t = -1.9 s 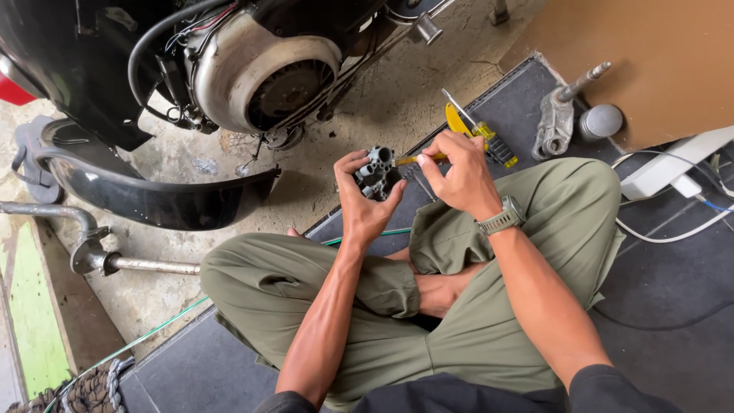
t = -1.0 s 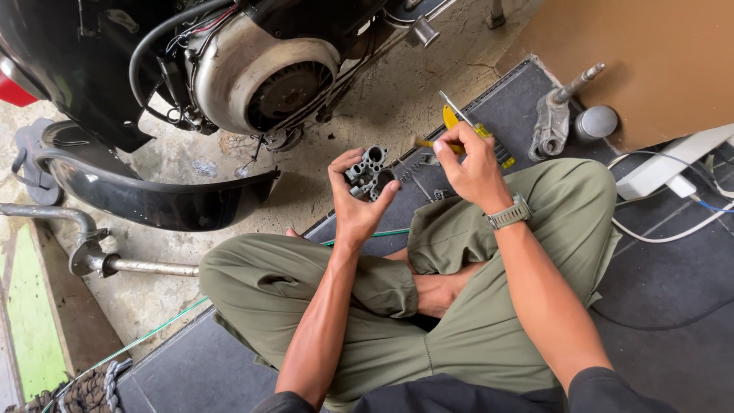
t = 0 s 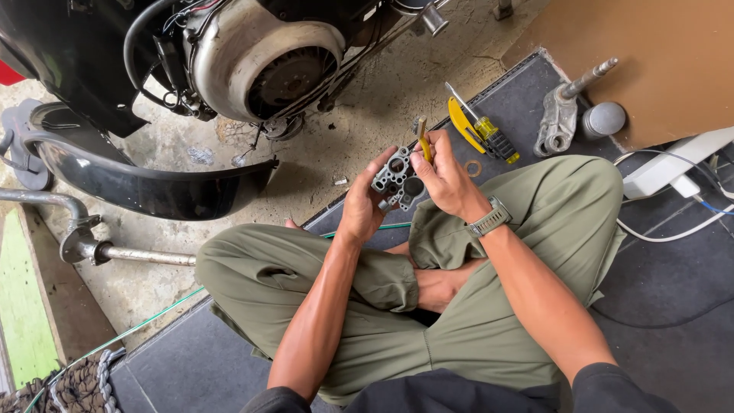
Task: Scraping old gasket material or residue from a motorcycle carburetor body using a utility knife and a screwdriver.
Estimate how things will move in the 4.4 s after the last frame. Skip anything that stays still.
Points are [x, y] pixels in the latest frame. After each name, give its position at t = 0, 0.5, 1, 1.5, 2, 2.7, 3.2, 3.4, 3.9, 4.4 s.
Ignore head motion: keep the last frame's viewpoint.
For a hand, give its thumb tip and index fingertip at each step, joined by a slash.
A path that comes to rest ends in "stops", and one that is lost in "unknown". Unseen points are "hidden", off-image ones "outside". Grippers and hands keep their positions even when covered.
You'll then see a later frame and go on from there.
grey metal carburetor body: [398, 179] [386, 175] [379, 175] stops
thin yellow-handled scraping tool: [425, 147] [432, 157] [414, 172] [417, 163] [418, 168] [412, 178] [403, 181] [414, 169] stops
left hand: [372, 164]/[389, 147] [360, 160]/[373, 146] [357, 157]/[364, 152] [359, 160]/[362, 156] [358, 159]/[360, 157] [357, 160]/[359, 155] [357, 160]/[361, 154] [361, 161]/[365, 155] stops
right hand: [416, 157]/[418, 149] [422, 154]/[423, 157] [395, 172]/[394, 167] [406, 162]/[412, 168] [407, 170]/[414, 174] [400, 179]/[405, 185] [397, 179]/[403, 190] [408, 168]/[414, 178] [406, 165]/[413, 170] [403, 168]/[410, 173]

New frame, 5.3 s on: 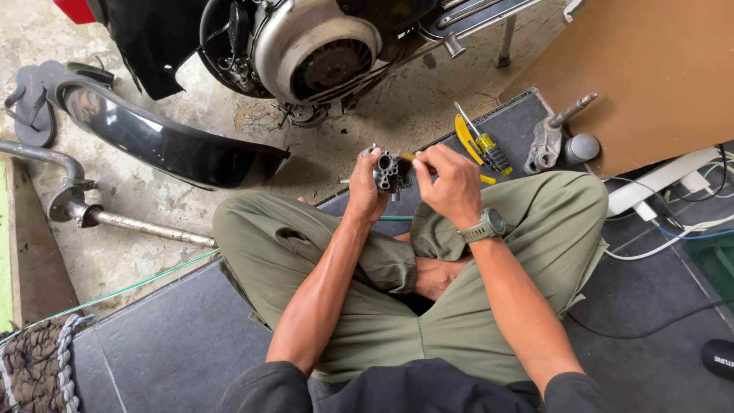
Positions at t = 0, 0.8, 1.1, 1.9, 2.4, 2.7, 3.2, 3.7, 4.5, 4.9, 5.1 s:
thin yellow-handled scraping tool: [427, 164] [433, 194] [442, 184] [428, 165] [438, 152] [438, 145] [436, 148] [433, 151] [438, 142] [436, 149] [439, 142]
left hand: [374, 152]/[378, 156] [385, 162]/[385, 168] [381, 162]/[382, 168] [386, 144]/[388, 147] [388, 142]/[392, 145] [377, 146]/[393, 145] [374, 142]/[396, 146] [381, 143]/[400, 148] [386, 142]/[403, 148] stops
right hand: [416, 161]/[419, 163] [415, 193]/[414, 189] [426, 182]/[427, 178] [416, 166]/[418, 166] [429, 152]/[433, 153] [432, 147]/[435, 149] [429, 149]/[434, 152] [427, 151]/[431, 155] [432, 141]/[434, 146] [429, 147]/[431, 150] [432, 140]/[434, 145]

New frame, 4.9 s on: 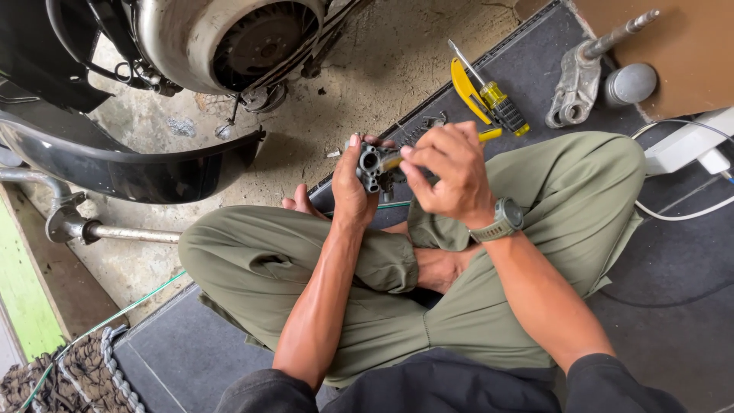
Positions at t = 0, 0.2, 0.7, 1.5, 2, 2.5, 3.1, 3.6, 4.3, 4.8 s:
right hand: [401, 158]/[406, 159] [405, 146]/[409, 149] [395, 166]/[400, 159] [398, 151]/[410, 147] [393, 162]/[405, 156] [397, 152]/[410, 148] [390, 163]/[400, 162] [394, 158]/[406, 157] [391, 161]/[405, 163] [380, 173]/[398, 175]

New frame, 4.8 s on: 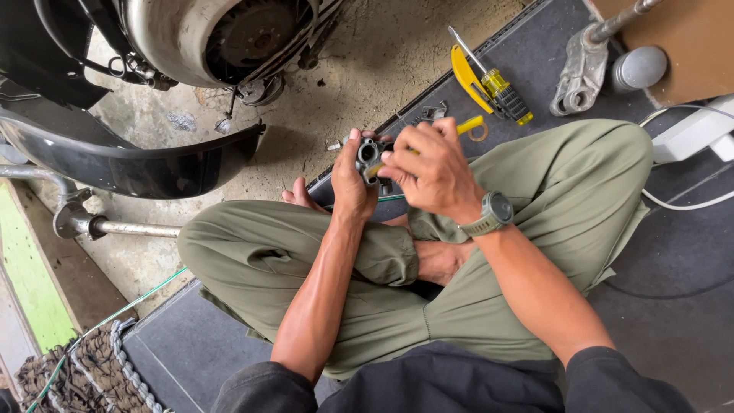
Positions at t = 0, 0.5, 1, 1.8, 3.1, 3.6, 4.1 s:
thin yellow-handled scraping tool: [406, 154] [416, 142] [407, 155] [413, 142] [413, 142] [416, 145] [406, 152]
right hand: [374, 166]/[393, 168] [384, 152]/[403, 154] [371, 166]/[394, 171] [384, 150]/[406, 153] [390, 146]/[411, 149] [384, 152]/[402, 156] [381, 158]/[401, 157]

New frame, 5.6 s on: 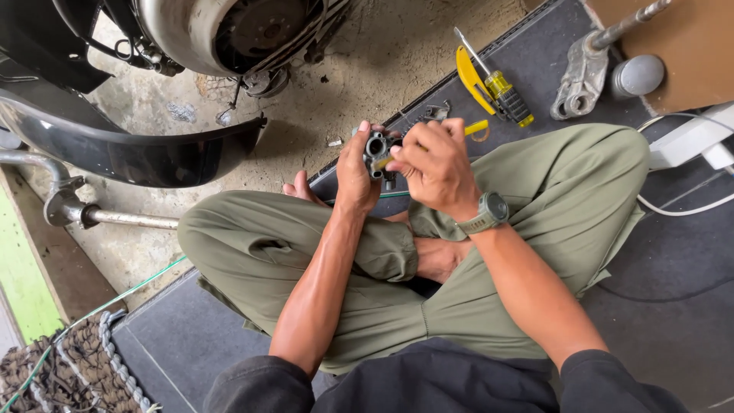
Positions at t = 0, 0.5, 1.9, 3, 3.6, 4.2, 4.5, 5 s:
thin yellow-handled scraping tool: [406, 154] [409, 142] [421, 129] [420, 136] [421, 132] [439, 119] [429, 127] [409, 154]
right hand: [381, 158]/[399, 159] [390, 146]/[407, 146] [404, 131]/[418, 129] [404, 137]/[418, 138] [404, 130]/[418, 134] [414, 135]/[439, 91] [416, 131]/[431, 129] [391, 156]/[407, 160]

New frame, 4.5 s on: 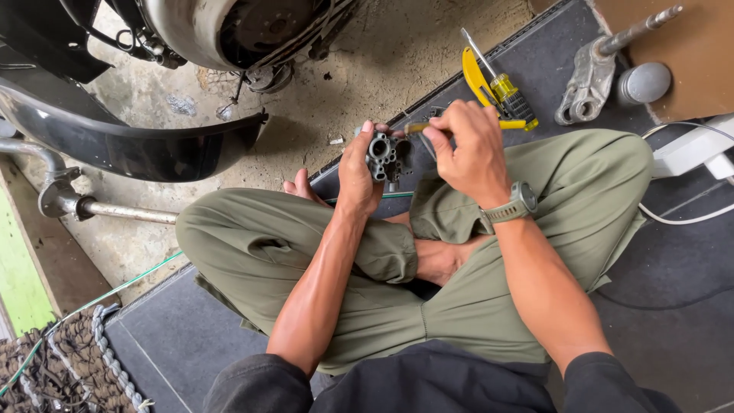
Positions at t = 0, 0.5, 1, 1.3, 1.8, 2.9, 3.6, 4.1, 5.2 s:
thin yellow-handled scraping tool: [436, 127] [415, 155] [433, 128] [424, 141] [426, 144] [428, 144] [438, 129] [430, 143] [431, 133]
right hand: [423, 131]/[437, 129] [397, 157]/[412, 161] [421, 128]/[435, 135] [412, 135]/[423, 149] [417, 141]/[428, 150] [415, 139]/[426, 151] [425, 123]/[433, 134] [418, 142]/[427, 148] [420, 130]/[427, 134]

